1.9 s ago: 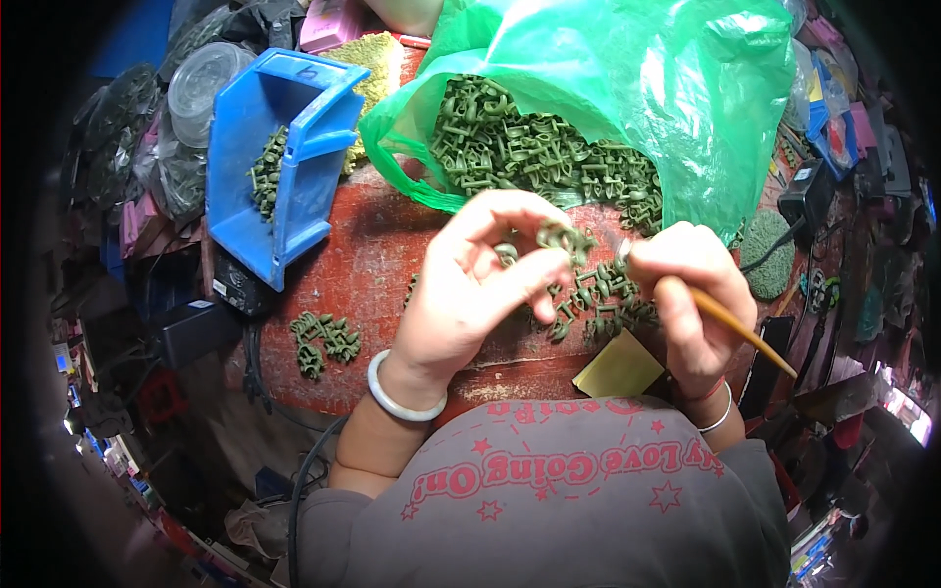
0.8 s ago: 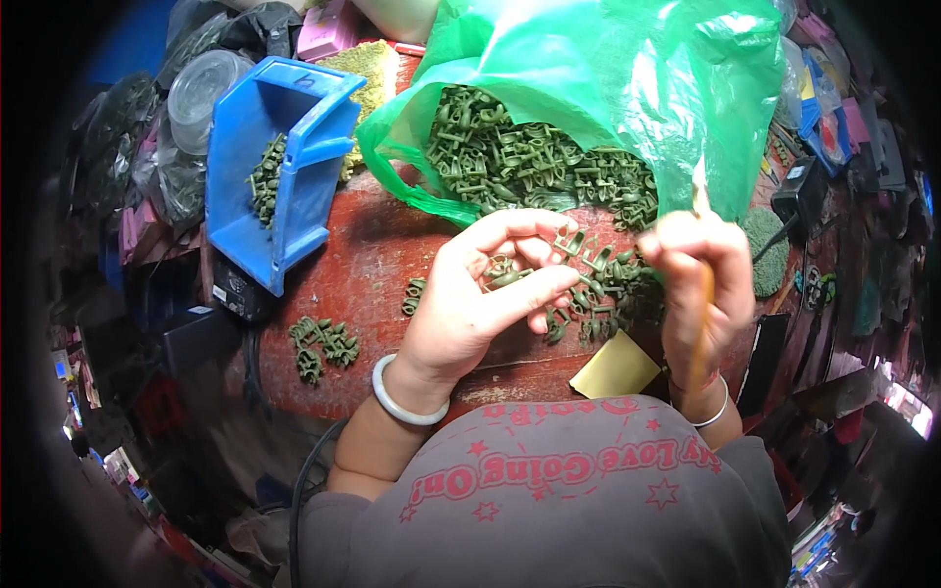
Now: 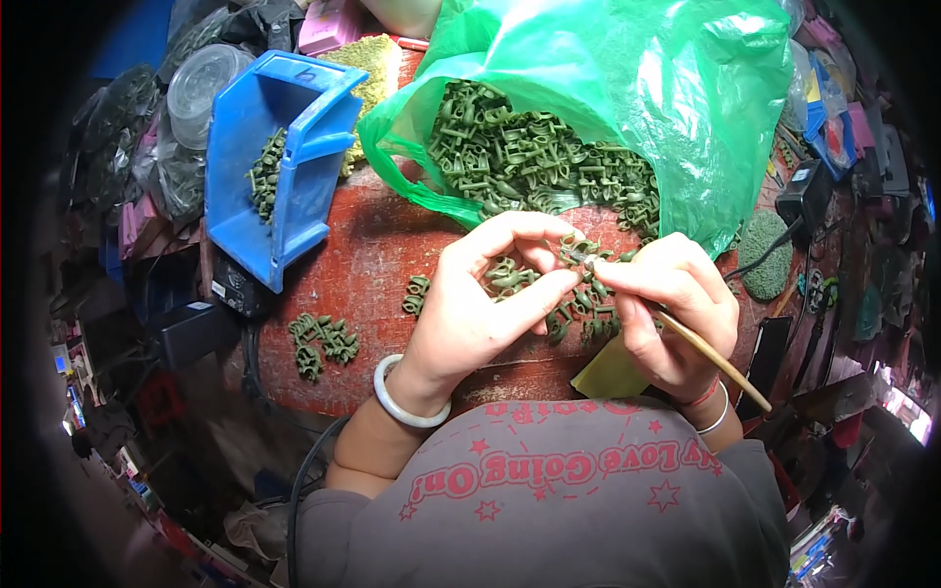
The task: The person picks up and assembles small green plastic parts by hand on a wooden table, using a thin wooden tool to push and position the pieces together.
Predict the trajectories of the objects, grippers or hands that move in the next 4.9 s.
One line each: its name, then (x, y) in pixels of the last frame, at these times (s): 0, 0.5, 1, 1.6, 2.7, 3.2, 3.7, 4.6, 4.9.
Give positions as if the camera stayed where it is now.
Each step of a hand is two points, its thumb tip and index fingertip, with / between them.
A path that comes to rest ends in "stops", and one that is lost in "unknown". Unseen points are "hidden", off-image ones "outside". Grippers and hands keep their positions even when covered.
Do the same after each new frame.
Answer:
wooden-handled craft knife: (676, 326) (677, 322) (616, 298) (557, 301) (611, 283) (651, 307) (664, 332) (639, 283) (639, 285)
handful of green plastic parts: (507, 276) (508, 275) (498, 289) (482, 272) (467, 248) (516, 281) (503, 270) (502, 278) (519, 265)
small green plastic clip: hidden hidden hidden hidden (564, 242) (587, 266) (576, 258) hidden hidden
left hand: (570, 282)/(569, 233) (569, 281)/(571, 234) (491, 237)/(502, 231) (485, 209)/(485, 205) (518, 232)/(509, 223) (580, 296)/(569, 251) (563, 279)/(560, 231) (486, 216)/(522, 208) (564, 266)/(562, 250)
right hand: (621, 290)/(607, 262) (621, 289)/(607, 260) (583, 301)/(593, 268) (550, 296)/(536, 268) (567, 272)/(579, 252) (613, 298)/(609, 264) (602, 292)/(605, 258) (591, 286)/(602, 242) (598, 310)/(595, 286)

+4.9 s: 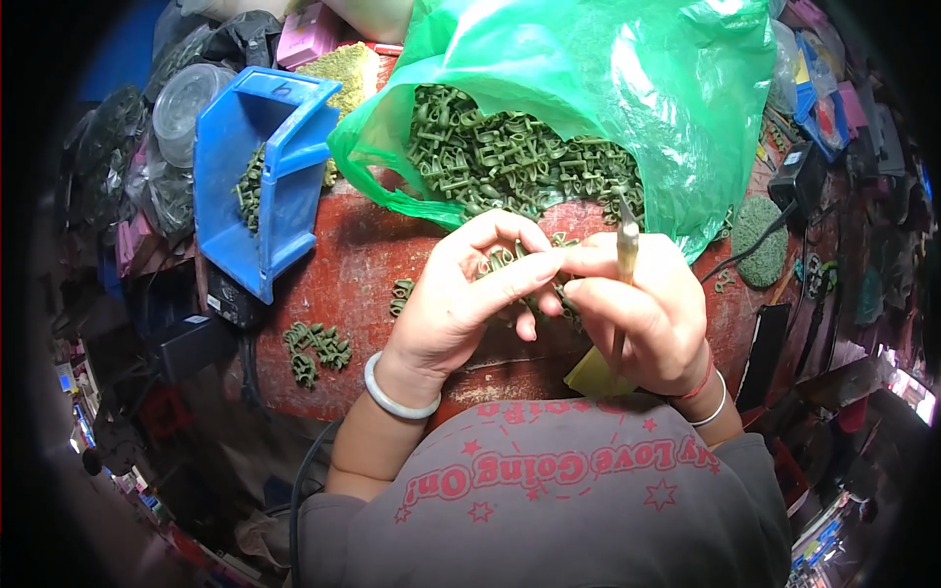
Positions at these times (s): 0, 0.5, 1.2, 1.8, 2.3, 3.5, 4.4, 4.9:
wooden-handled craft knife: (625, 279) (656, 304) (665, 288) (650, 326) (658, 321) (673, 290) (651, 290) (654, 272)
handful of green plastic parts: (503, 265) (488, 257) (486, 254) (495, 271) hidden (512, 287) (508, 280) (499, 272)
small green plastic clip: (563, 257) (553, 244) (531, 237) (550, 260) hidden hidden hidden hidden
small green plastic clip: hidden hidden hidden hidden hidden (590, 280) (574, 287) (566, 256)
left hand: (548, 263)/(547, 247) (544, 267)/(540, 216) (540, 254)/(529, 218) (556, 278)/(559, 241) unknown
right hand: (585, 306)/(579, 282) (643, 314)/(608, 245) (620, 278)/(601, 249) (593, 295)/(581, 266) (597, 293)/(584, 268) (602, 284)/(623, 261) (593, 294)/(609, 288) (609, 259)/(617, 251)

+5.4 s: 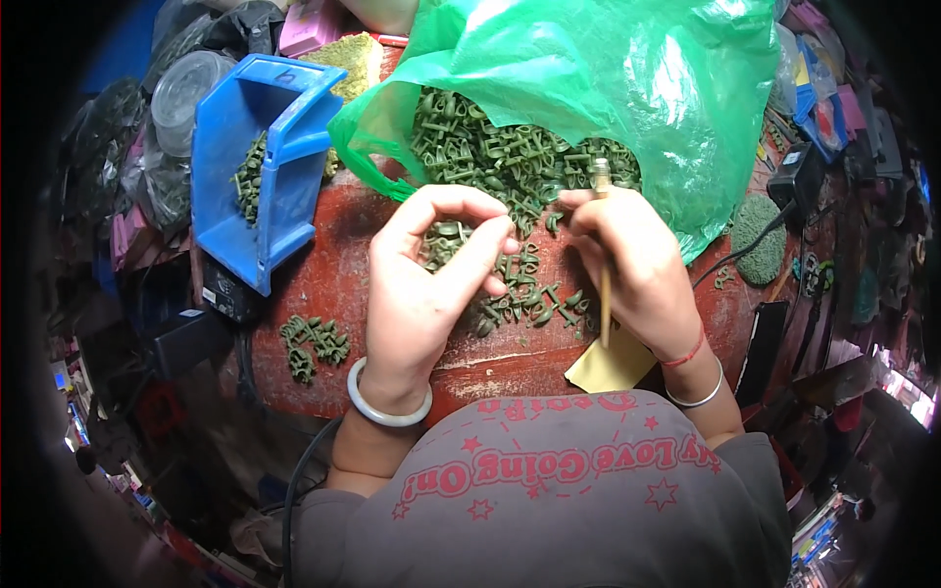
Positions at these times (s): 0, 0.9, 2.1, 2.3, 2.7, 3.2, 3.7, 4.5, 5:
wooden-handled craft knife: (604, 250) (687, 317) (603, 282) (627, 291) (648, 323) (647, 324) (642, 238) (650, 259) (661, 296)
handful of green plastic parts: (447, 245) hidden (512, 287) (508, 286) (493, 270) (496, 271) (471, 280) (512, 270) (495, 256)
small green plastic clip: hidden hidden (558, 271) (564, 274) (557, 251) (562, 259) (505, 208) hidden hidden
left hand: (510, 230)/(505, 212) (494, 263)/(491, 243) (539, 288)/(541, 261) (558, 298)/(566, 250) (555, 273)/(554, 225) (552, 281)/(560, 233) (458, 227)/(484, 166) (555, 268)/(558, 229) (548, 250)/(541, 245)
right hand: (588, 240)/(584, 221) (654, 316)/(653, 293) (575, 281)/(581, 262) (586, 281)/(593, 258) (609, 297)/(584, 273) (599, 300)/(580, 285) (615, 213)/(615, 181) (583, 250)/(597, 228) (620, 266)/(609, 231)

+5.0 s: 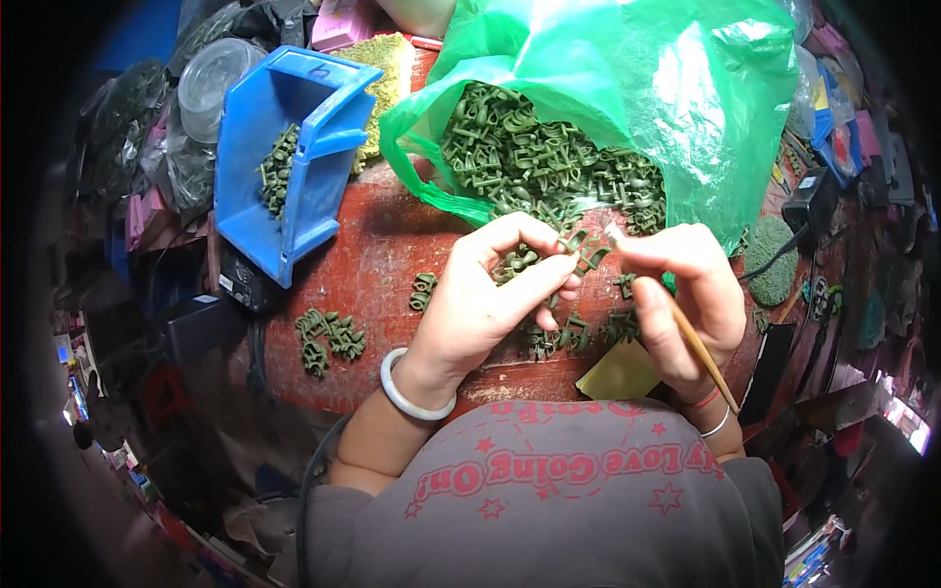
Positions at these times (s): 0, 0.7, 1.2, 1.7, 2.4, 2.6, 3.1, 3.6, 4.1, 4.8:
wooden-handled craft knife: (676, 312) (654, 329) (661, 329) (695, 304) (579, 321) (586, 329) (652, 281) (648, 315) (577, 308) (583, 314)
handful of green plastic parts: (518, 263) (516, 273) (513, 275) (264, 162) (277, 155) (277, 155) (277, 155) hidden hidden hidden
small green plastic clip: hidden hidden hidden (529, 338) (529, 338) (547, 344) (582, 274) (556, 252) hidden hidden
left hand: (570, 260)/(563, 255) (566, 268)/(561, 259) (565, 268)/(560, 260) (268, 161)/(248, 140) (484, 205)/(488, 192) (490, 208)/(494, 196) (569, 297)/(577, 252) (557, 276)/(562, 233) (495, 219)/(500, 219) (521, 234)/(503, 236)
right hand: (639, 281)/(631, 247) (621, 297)/(603, 270) (621, 299)/(602, 271) (661, 284)/(645, 256) (564, 349)/(560, 312) (567, 358)/(567, 324) (608, 262)/(603, 247) (614, 294)/(595, 268) (562, 327)/(554, 286) (576, 326)/(580, 303)

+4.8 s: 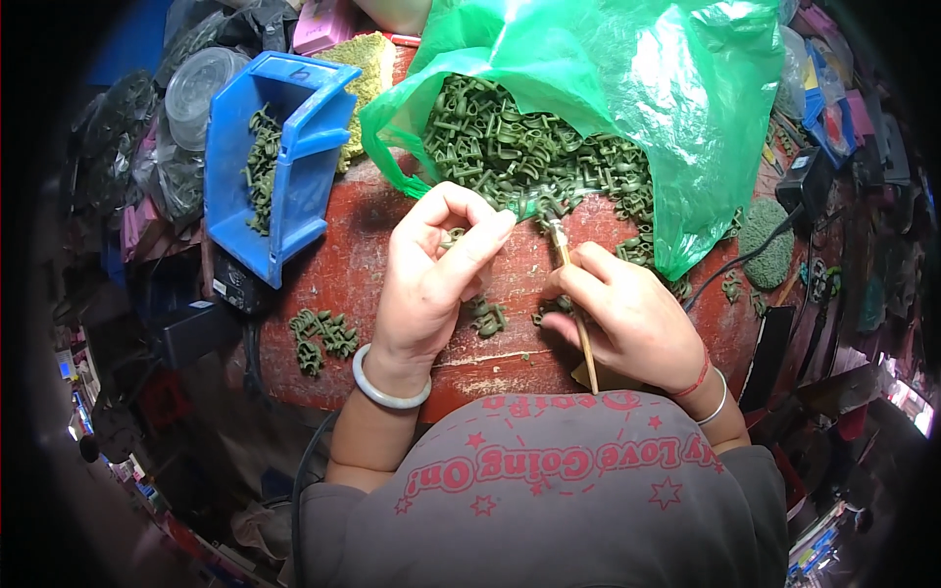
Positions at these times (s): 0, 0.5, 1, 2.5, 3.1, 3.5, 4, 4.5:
wooden-handled craft knife: (575, 301) (624, 269) (642, 299) (593, 241) (634, 275) (644, 292) (640, 305) (678, 282)
handful of green plastic parts: (453, 241) (492, 273) (484, 262) (476, 248) (491, 257) (480, 255) (484, 261) (491, 254)
small green plastic clip: (553, 310) (575, 271) (553, 244) hidden hidden hidden hidden hidden
small green plastic clip: hidden hidden hidden hidden (562, 240) (543, 236) stops
left hand: (506, 223)/(487, 225) (555, 314)/(559, 250) (553, 276)/(546, 231) (471, 209)/(484, 193) (547, 261)/(548, 224) (540, 261)/(540, 220) (543, 270)/(545, 228) (539, 258)/(531, 216)
right hand: (568, 314)/(571, 290) (572, 293)/(585, 251) (609, 276)/(591, 245) (571, 231)/(558, 191) (582, 271)/(593, 257) (635, 301)/(597, 236) (606, 289)/(578, 263) (640, 277)/(620, 260)

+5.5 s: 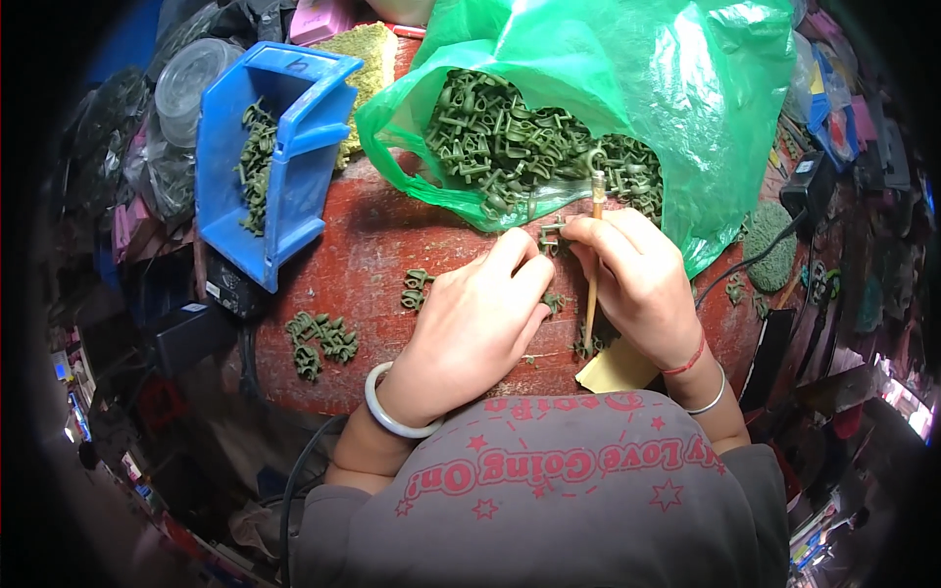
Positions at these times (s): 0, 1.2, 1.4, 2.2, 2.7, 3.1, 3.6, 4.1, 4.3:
wooden-handled craft knife: (594, 257) (662, 310) (661, 310) (646, 256) (629, 228) (665, 285) (644, 322) (657, 311) (651, 317)
small green plastic clip: (553, 235) (568, 251) (566, 252) hidden hidden hidden hidden hidden hidden
small green plastic clip: hidden hidden hidden (581, 268) (561, 246) stops
left hand: (547, 308)/(542, 280) (559, 266)/(562, 228) (557, 270)/(560, 233) (562, 281)/(563, 234) (552, 265)/(549, 219) (543, 260)/(536, 215) (544, 265)/(540, 221) stops
right hand: (587, 252)/(580, 232) (628, 289)/(609, 260) (625, 288)/(603, 267) (589, 297)/(603, 230) (608, 228)/(616, 182) (644, 292)/(637, 221) (621, 300)/(597, 273) (630, 294)/(609, 273) (624, 299)/(599, 278)

